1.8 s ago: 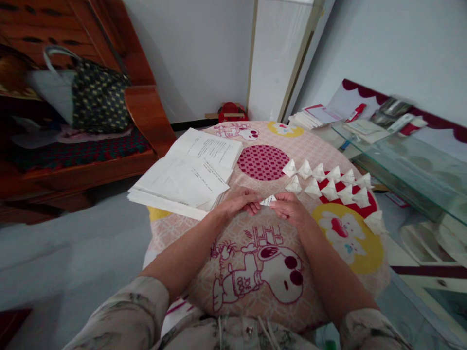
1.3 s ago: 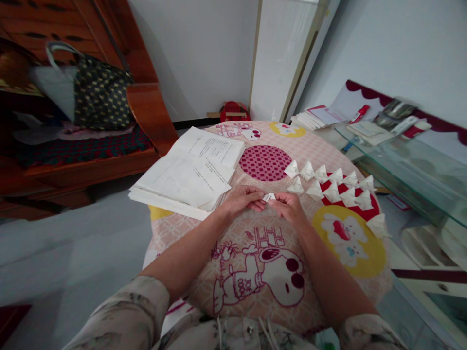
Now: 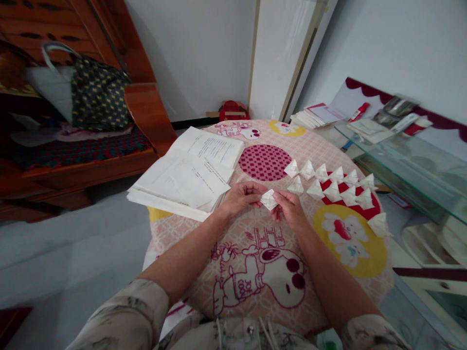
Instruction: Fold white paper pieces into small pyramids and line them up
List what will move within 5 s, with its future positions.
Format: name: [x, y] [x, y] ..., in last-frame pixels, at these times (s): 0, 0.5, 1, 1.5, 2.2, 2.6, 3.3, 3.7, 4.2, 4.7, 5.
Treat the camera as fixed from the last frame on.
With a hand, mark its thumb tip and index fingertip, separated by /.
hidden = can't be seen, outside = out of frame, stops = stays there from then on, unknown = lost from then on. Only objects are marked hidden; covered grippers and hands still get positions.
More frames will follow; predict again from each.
folded white paper pyramid: [269, 199] [271, 200] [269, 199] [266, 200] [265, 208] [266, 206] stops
left hand: [265, 198]/[266, 191] [270, 203]/[267, 199] [268, 195]/[266, 196] [267, 201]/[264, 201] [265, 203]/[268, 201] [258, 201]/[263, 201] [252, 204]/[256, 203] [252, 201]/[253, 202] [253, 202]/[260, 197] [251, 206]/[262, 199] [251, 205]/[261, 194]
right hand: [273, 194]/[270, 203] [272, 194]/[272, 204] [275, 190]/[271, 191] [269, 201]/[268, 202] [268, 207]/[268, 208] [274, 204]/[275, 209] [284, 208]/[282, 210] [284, 206]/[283, 211] [280, 208]/[272, 201] [279, 212]/[269, 203] [284, 218]/[274, 205]

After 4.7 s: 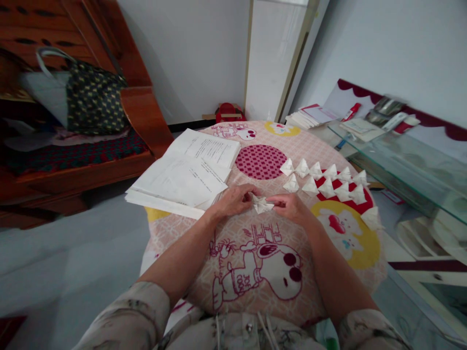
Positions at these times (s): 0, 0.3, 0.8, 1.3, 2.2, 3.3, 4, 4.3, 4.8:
folded white paper pyramid: [262, 204] [262, 202] [267, 210] [269, 217] [269, 212] stops
left hand: [249, 204]/[259, 197] [248, 204]/[258, 193] [255, 207]/[261, 205] [260, 215]/[261, 214] [255, 210]/[260, 212] [253, 210]/[262, 205] [258, 212]/[268, 198] stops
right hand: [276, 209]/[266, 201] [280, 215]/[271, 203] [279, 217]/[279, 203] [278, 218]/[272, 216] [278, 218]/[275, 217] [278, 222]/[274, 216] [278, 221]/[275, 212] [280, 223]/[277, 212] [283, 216]/[278, 211]

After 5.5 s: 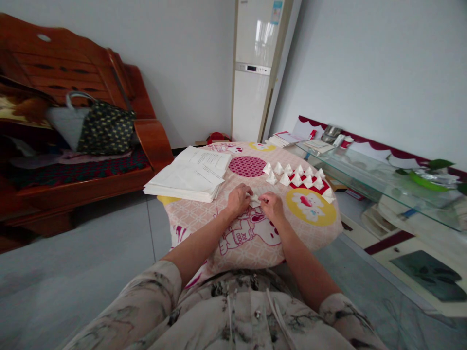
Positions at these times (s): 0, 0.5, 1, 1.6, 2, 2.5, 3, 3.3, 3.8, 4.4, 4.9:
folded white paper pyramid: [255, 200] [254, 199] [254, 197] [256, 199] [258, 200] [257, 198] [271, 193] [307, 198] [315, 196] stops
left hand: [246, 198]/[252, 195] [245, 198]/[251, 194] [244, 197]/[250, 190] [242, 188]/[246, 184] [252, 202]/[257, 197] [247, 181]/[249, 177] [245, 187]/[247, 185] [244, 190]/[247, 186] [244, 191]/[247, 187] [245, 194]/[249, 190] [219, 186]/[218, 181]
right hand: [263, 202]/[257, 201] [262, 200]/[258, 201] [263, 197]/[258, 197] [269, 189]/[269, 197] [269, 190]/[268, 197] [269, 194]/[265, 194] [277, 198]/[273, 197] [314, 199]/[309, 197] [323, 200]/[317, 199] [272, 193]/[269, 193] [259, 194]/[257, 196]

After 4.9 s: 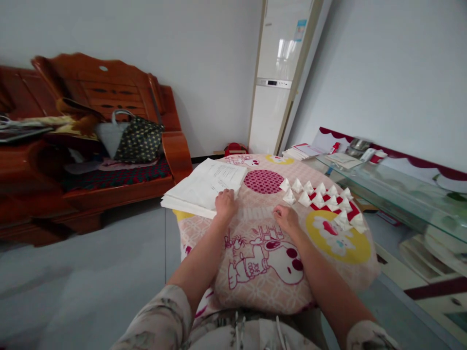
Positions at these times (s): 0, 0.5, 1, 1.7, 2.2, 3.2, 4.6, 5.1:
white paper sheet with printed text: [223, 186] [223, 188] [225, 185] [231, 188] [255, 215] [265, 202] [268, 212] [268, 212]
left hand: [233, 201]/[233, 196] [232, 195]/[229, 195] [228, 195]/[227, 195] [238, 197]/[239, 199] [262, 205]/[260, 211] [261, 194]/[257, 207] [254, 208]/[252, 213] [254, 208]/[252, 214]
right hand: [275, 213]/[273, 214] [276, 213]/[273, 212] [277, 212]/[273, 213] [276, 214]/[273, 215] [274, 220]/[266, 221] [278, 208]/[281, 217] [282, 215]/[285, 224] [282, 215]/[284, 221]

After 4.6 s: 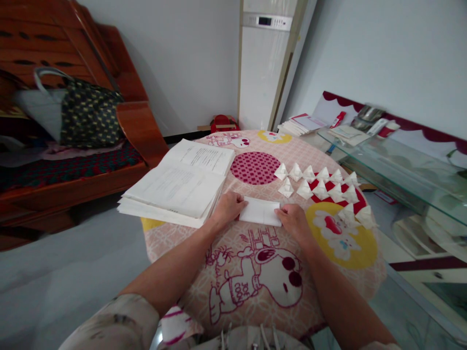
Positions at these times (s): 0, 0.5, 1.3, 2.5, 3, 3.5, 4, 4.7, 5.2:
left hand: [244, 203]/[242, 210] [244, 204]/[242, 212] [245, 203]/[243, 209] [244, 202]/[241, 206] [244, 202]/[249, 203] [249, 210]/[258, 210] [251, 220]/[261, 213] stops
right hand: [277, 210]/[281, 221] [278, 209]/[280, 215] [278, 208]/[280, 214] [278, 207]/[281, 213] [278, 207]/[280, 213] [278, 207]/[280, 214] [278, 207]/[280, 214] [273, 205]/[271, 208] [261, 220]/[258, 223]

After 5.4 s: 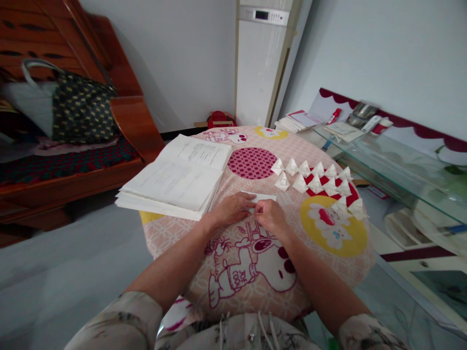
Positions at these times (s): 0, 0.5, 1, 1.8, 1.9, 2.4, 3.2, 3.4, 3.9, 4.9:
white paper sheet with printed text: [258, 202] [259, 206] [258, 204] [256, 204] [255, 204] [257, 204] [259, 200] [259, 199] [258, 197] [261, 188]
left hand: [247, 214]/[257, 209] [248, 214]/[258, 206] [247, 214]/[257, 208] [235, 212]/[248, 197] [233, 208]/[249, 197] [249, 219]/[257, 207] [248, 215]/[256, 207] [250, 212]/[256, 210] [247, 197]/[249, 198] [248, 193]/[247, 182]
right hand: [257, 214]/[254, 216] [277, 219]/[275, 220] [260, 213]/[259, 215] [258, 215]/[259, 215] [258, 215]/[259, 215] [258, 217]/[256, 214] [254, 216]/[253, 217] [255, 214]/[253, 217] [275, 200]/[271, 204] [274, 195]/[270, 199]

